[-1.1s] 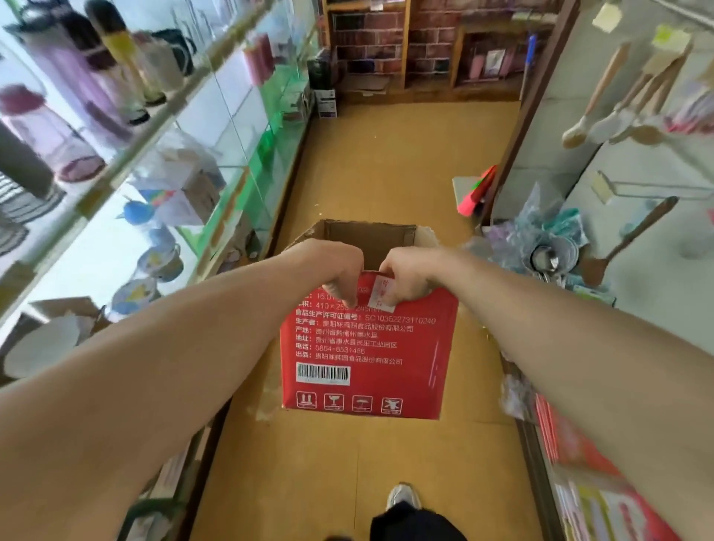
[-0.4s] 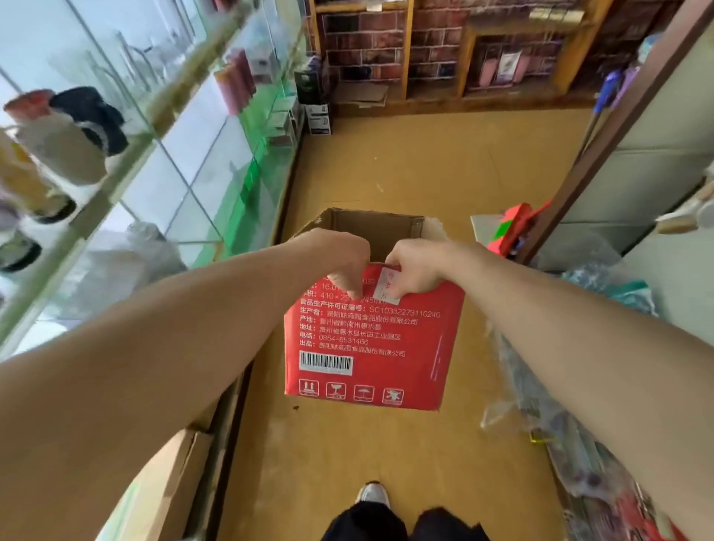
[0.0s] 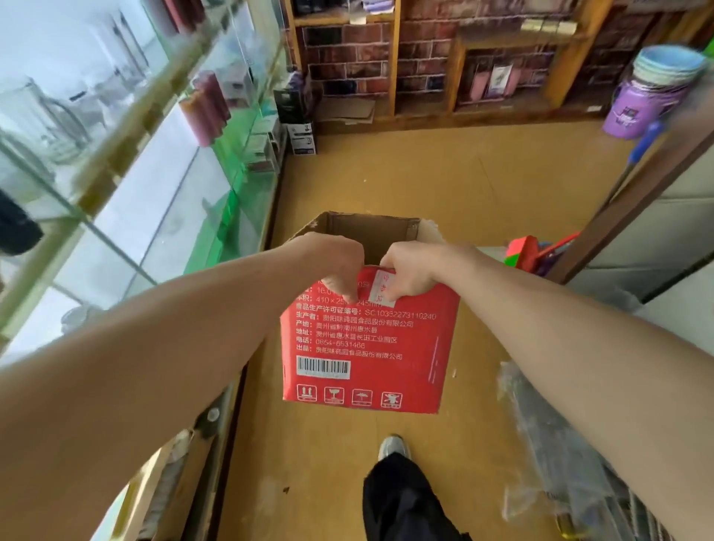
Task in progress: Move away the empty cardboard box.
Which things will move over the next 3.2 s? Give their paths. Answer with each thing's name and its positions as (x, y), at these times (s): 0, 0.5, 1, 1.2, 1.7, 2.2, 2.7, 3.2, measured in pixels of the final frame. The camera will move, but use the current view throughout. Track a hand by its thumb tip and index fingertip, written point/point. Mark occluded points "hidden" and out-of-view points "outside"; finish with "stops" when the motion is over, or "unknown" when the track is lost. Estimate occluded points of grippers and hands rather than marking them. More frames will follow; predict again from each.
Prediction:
red open cardboard box: (366, 312) (354, 176) (366, 135) (384, 138) (434, 140) (452, 149) (452, 177) (452, 195)
left hand: (362, 302)/(355, 286) (351, 169)/(346, 161) (367, 131)/(367, 122) (385, 133)/(382, 121) (426, 136)/(425, 136) (437, 149)/(438, 150) (424, 183)/(427, 182) (415, 198)/(415, 202)
right hand: (382, 297)/(380, 290) (365, 165)/(365, 165) (373, 131)/(379, 135) (391, 136)/(397, 140) (432, 142)/(434, 145) (444, 156)/(444, 158) (430, 186)/(433, 190) (424, 208)/(421, 210)

